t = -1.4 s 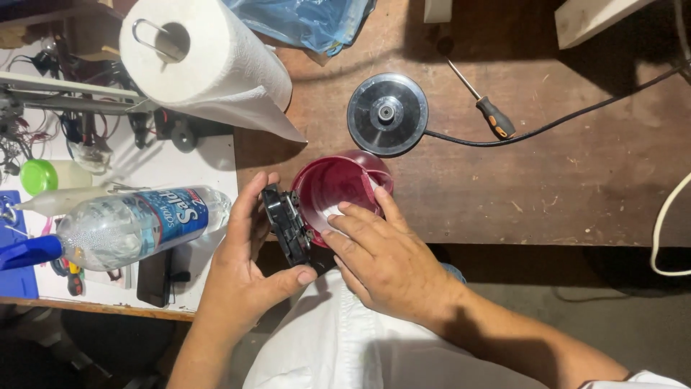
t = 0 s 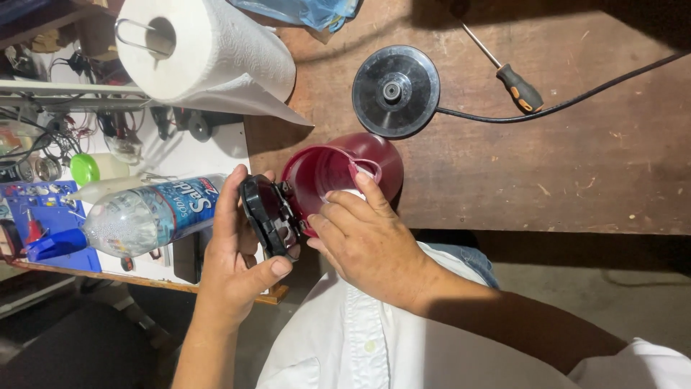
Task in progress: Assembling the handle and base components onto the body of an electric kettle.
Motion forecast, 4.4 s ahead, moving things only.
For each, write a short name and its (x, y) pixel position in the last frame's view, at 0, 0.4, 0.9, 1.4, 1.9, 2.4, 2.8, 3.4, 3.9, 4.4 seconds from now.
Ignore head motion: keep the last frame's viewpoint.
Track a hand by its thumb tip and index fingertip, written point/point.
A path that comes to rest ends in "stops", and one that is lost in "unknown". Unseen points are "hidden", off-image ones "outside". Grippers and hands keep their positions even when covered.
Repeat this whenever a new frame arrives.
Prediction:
red electric kettle with black lid and handle: (333, 188) (332, 189) (328, 189) (339, 176) (310, 186) (317, 182) (314, 185) (321, 185) (342, 181) (314, 186)
left hand: (286, 264)/(242, 172) (294, 263)/(261, 169) (270, 227)/(315, 198) (341, 218)/(318, 207) (315, 228)/(296, 178) (324, 229)/(296, 172) (320, 236)/(293, 175) (320, 226)/(303, 204) (331, 199)/(317, 200) (286, 217)/(305, 202)
right hand: (308, 238)/(314, 218) (327, 231)/(326, 231) (334, 219)/(307, 222) (325, 218)/(338, 211) (313, 225)/(325, 213) (317, 220)/(333, 208) (319, 228)/(334, 213) (322, 228)/(339, 213) (334, 223)/(348, 208) (332, 223)/(350, 207)

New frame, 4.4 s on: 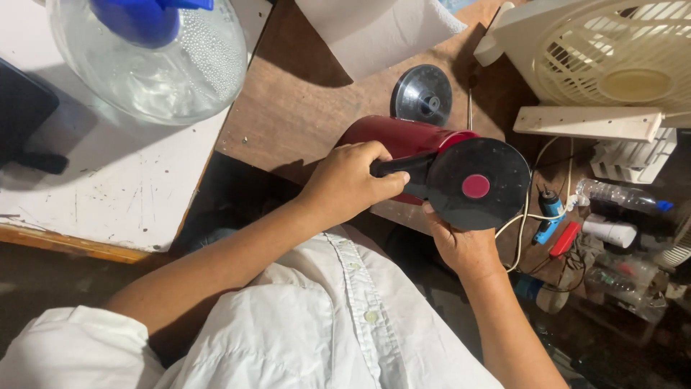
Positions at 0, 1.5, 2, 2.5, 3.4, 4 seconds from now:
red electric kettle with black lid and handle: (430, 162) (424, 178) (417, 177) (411, 195) (446, 166) (436, 166)
left hand: (412, 181)/(392, 169) (331, 168)/(350, 169) (346, 154)/(351, 176) (360, 123)/(348, 134) (403, 202)/(400, 146) (390, 193)/(393, 154)
right hand: (420, 201)/(426, 192) (435, 256)/(446, 235) unknown

